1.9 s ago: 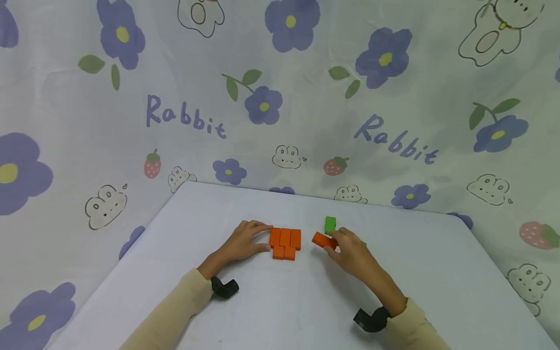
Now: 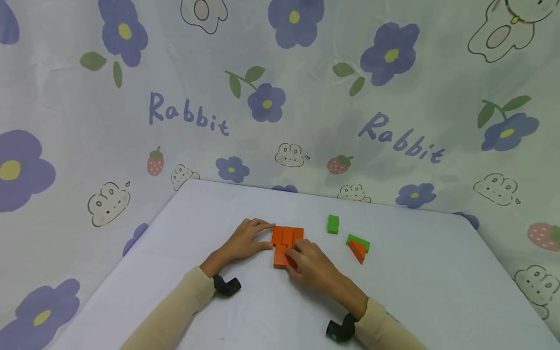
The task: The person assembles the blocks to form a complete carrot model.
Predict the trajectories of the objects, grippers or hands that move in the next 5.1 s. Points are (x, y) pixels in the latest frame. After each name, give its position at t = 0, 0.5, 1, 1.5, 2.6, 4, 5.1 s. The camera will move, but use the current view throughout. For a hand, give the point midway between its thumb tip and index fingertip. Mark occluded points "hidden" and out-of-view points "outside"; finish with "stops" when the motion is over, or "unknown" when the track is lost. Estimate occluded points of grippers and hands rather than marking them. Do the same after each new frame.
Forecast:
right hand: (281, 265) (281, 265) (280, 267) (279, 261) (279, 261) (279, 260) (355, 264)

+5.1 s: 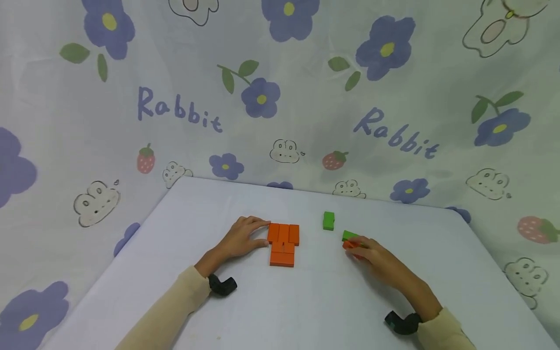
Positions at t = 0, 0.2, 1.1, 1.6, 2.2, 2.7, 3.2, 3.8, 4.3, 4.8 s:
orange triangular block: (352, 246) (355, 251) (335, 252) (311, 254) (281, 267) stops
right hand: (351, 259) (352, 259) (333, 260) (311, 260) (280, 271) (279, 271) (277, 271) (278, 269) (339, 237) (357, 244)

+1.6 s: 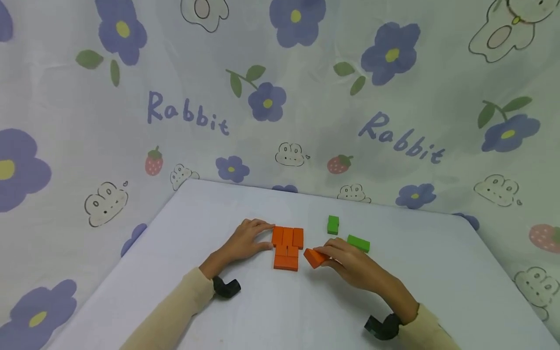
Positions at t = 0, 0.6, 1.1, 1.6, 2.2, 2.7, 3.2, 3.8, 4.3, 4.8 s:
orange triangular block: (315, 258) (284, 269) stops
green rectangular block: (359, 243) (359, 243) (359, 243) (359, 243) (359, 243) (359, 243) (358, 244) (358, 244) (358, 242) (346, 230)
right hand: (314, 263) (283, 274) (283, 274) (281, 273) (282, 272) (343, 240) (362, 248) (362, 247) (362, 247) (348, 234)

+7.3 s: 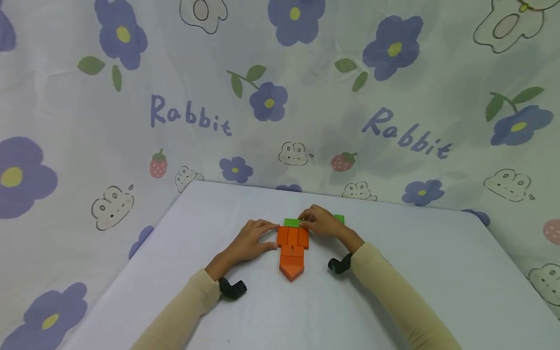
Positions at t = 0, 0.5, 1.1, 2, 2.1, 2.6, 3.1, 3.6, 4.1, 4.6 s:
small green cube: (337, 228) (337, 228) (337, 228) (338, 227) (338, 228) (338, 229) (336, 227) (323, 216) (310, 213) (308, 217)
right hand: (294, 225) (294, 225) (314, 214) (337, 234) (336, 234) (337, 231) (336, 229) (320, 219) (308, 216) (306, 221)

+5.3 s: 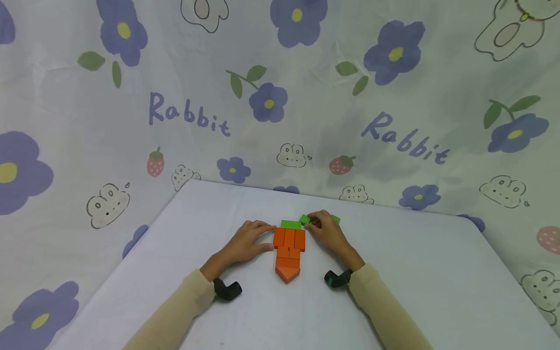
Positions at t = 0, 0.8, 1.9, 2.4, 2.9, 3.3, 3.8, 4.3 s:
small green cube: (336, 220) (336, 220) (333, 221) (333, 221) (333, 222) (333, 222) (322, 207) (295, 204)
right hand: (302, 223) (303, 221) (330, 221) (332, 223) (333, 224) (332, 223) (320, 210) (291, 206)

